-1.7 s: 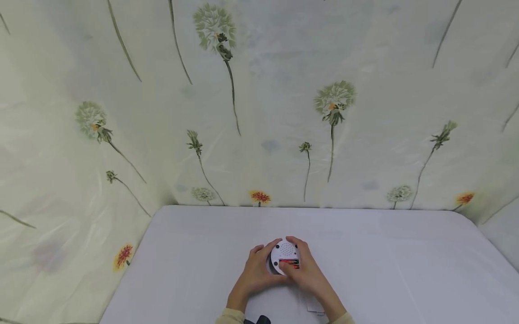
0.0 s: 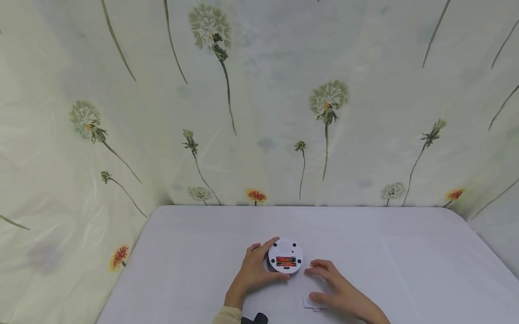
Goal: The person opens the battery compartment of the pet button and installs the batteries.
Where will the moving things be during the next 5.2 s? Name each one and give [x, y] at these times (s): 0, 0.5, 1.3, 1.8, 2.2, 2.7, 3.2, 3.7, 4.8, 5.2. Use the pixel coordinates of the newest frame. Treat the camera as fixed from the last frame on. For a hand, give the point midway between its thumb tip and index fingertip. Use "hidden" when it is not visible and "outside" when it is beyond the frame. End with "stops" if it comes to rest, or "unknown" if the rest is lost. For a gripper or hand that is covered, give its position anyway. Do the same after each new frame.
white plastic battery cover: [314, 302] [314, 302] [317, 300] [320, 291] [317, 278] [317, 272] [311, 269] [305, 266] [295, 266] [294, 264]
right hand: [316, 278] [314, 290] [323, 298] [323, 288] [321, 276] [320, 270] [317, 269] [310, 266] [302, 266] [302, 264]

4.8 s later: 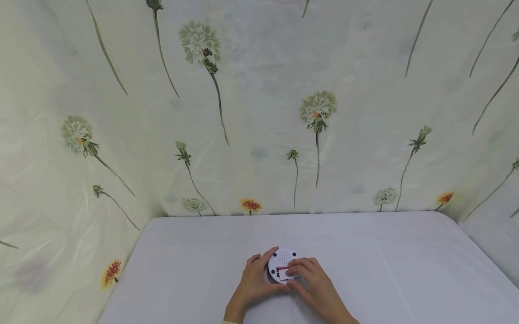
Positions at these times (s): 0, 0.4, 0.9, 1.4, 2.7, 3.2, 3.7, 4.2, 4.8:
right hand: [297, 275] [296, 273] [293, 271] [294, 265] [299, 258] [303, 262] [301, 265] [303, 263] [307, 258]

